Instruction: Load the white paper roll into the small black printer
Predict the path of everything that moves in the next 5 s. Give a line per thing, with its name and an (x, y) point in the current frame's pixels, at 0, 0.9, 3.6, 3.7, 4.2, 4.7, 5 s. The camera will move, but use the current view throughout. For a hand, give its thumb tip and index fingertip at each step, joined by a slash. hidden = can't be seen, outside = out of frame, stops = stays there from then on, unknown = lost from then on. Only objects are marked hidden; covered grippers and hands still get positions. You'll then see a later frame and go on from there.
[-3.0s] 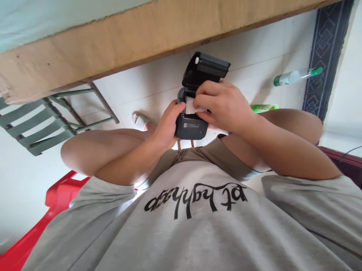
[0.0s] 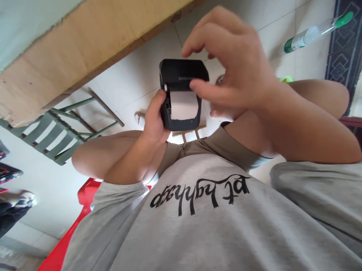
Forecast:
small black printer: (183, 96) (184, 96) (187, 94) (188, 93) (194, 94) (190, 87) (194, 87)
thick white paper roll with narrow core: hidden hidden (230, 61) (206, 78) (192, 90) (190, 95) (197, 99)
left hand: (162, 84)/(176, 91) (172, 88)/(175, 94) (173, 86)/(180, 98) (175, 85)/(182, 97) (182, 84)/(183, 95) (188, 88)/(184, 96) (199, 105)/(186, 90)
right hand: (191, 75)/(181, 55) (189, 96)/(182, 91) (210, 91)/(217, 47) (204, 95)/(196, 75) (195, 90)/(200, 92) (192, 99)/(191, 104) (217, 62)/(221, 67)

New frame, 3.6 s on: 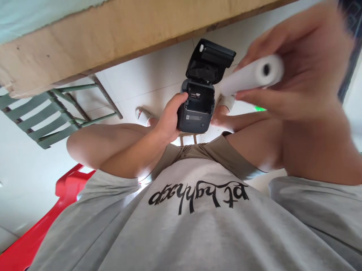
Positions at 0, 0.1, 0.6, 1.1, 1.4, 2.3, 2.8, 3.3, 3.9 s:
small black printer: (199, 98) (201, 97) (206, 99) (205, 92) (209, 93) (203, 100) (201, 100) (202, 98) (206, 94)
thick white paper roll with narrow core: (255, 75) (226, 87) (204, 95) (202, 99) (209, 104) (201, 122) (201, 116) (200, 116) (205, 97)
left hand: (188, 88)/(192, 100) (190, 87)/(193, 100) (197, 88)/(195, 99) (204, 92)/(196, 99) (211, 110)/(199, 94) (206, 103)/(196, 90) (182, 76)/(200, 88) (178, 82)/(192, 88) (189, 86)/(197, 91)
right hand: (232, 98)/(243, 61) (220, 102)/(218, 82) (207, 95)/(210, 99) (205, 104)/(201, 109) (242, 74)/(241, 79) (202, 109)/(197, 74) (210, 90)/(203, 70) (205, 109)/(194, 70) (236, 59)/(225, 55)

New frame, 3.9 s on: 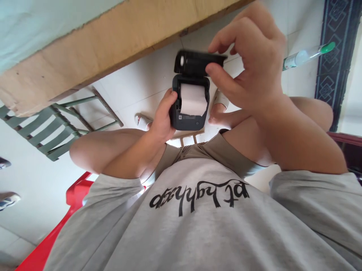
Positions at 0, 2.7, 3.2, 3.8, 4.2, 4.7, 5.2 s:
small black printer: (192, 95) (172, 108) (180, 102) (185, 101) (186, 103) (182, 102) (185, 97)
thin white paper roll with wide black core: hidden (179, 65) (191, 99) (189, 96) (189, 95) (184, 101) (187, 106)
left hand: (176, 89)/(184, 93) (158, 95)/(169, 103) (165, 88)/(174, 102) (174, 90)/(179, 101) (172, 88)/(177, 103) (169, 87)/(174, 103) (188, 113)/(180, 98)
right hand: (209, 59)/(204, 56) (171, 52)/(154, 58) (180, 106)/(180, 91) unknown

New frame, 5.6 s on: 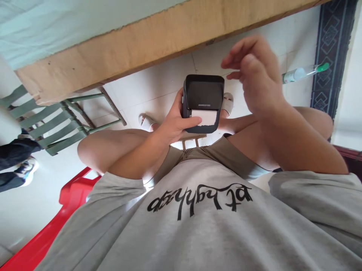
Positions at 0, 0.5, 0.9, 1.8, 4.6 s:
small black printer: (203, 103) (198, 103) (197, 103) (200, 102) (195, 103)
thin white paper roll with wide black core: (204, 117) (196, 122) (197, 118) (202, 103) hidden
left hand: (207, 117)/(194, 92) (197, 96)/(193, 94) (176, 87)/(190, 94) (189, 89)/(197, 99) (184, 90)/(191, 103)
right hand: (234, 63)/(224, 60) (198, 112)/(196, 77) (202, 100)/(199, 72) (215, 85)/(215, 72) (221, 97)/(224, 74)

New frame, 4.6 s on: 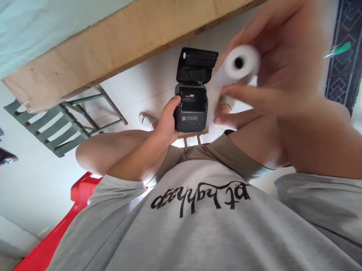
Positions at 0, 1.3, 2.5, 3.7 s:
small black printer: (192, 101) (204, 97) (195, 99) (204, 95)
thick white paper roll with narrow core: (236, 66) (205, 108) (194, 120) (204, 102)
left hand: (178, 87)/(187, 101) (206, 116)/(194, 98) (191, 92)/(189, 90) (189, 83)/(200, 95)
right hand: (215, 96)/(218, 68) (233, 66)/(231, 64) (197, 111)/(193, 68) (244, 61)/(226, 62)

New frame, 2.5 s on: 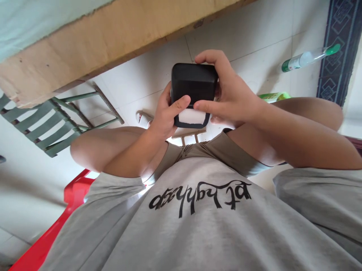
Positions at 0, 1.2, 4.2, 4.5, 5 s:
small black printer: (193, 95) (202, 90) (179, 100) (185, 97) (191, 92)
thin white paper roll with wide black core: hidden hidden (199, 32) (202, 95) (213, 92)
thick white paper roll with narrow core: (192, 117) (202, 99) hidden hidden hidden
left hand: (190, 87)/(187, 86) (187, 79)/(198, 92) (164, 85)/(175, 99) (170, 83)/(177, 100) (177, 78)/(187, 93)
right hand: (195, 106)/(191, 64) (242, 54)/(224, 57) (189, 22)/(189, 8) (197, 109)/(197, 82) (208, 92)/(202, 80)

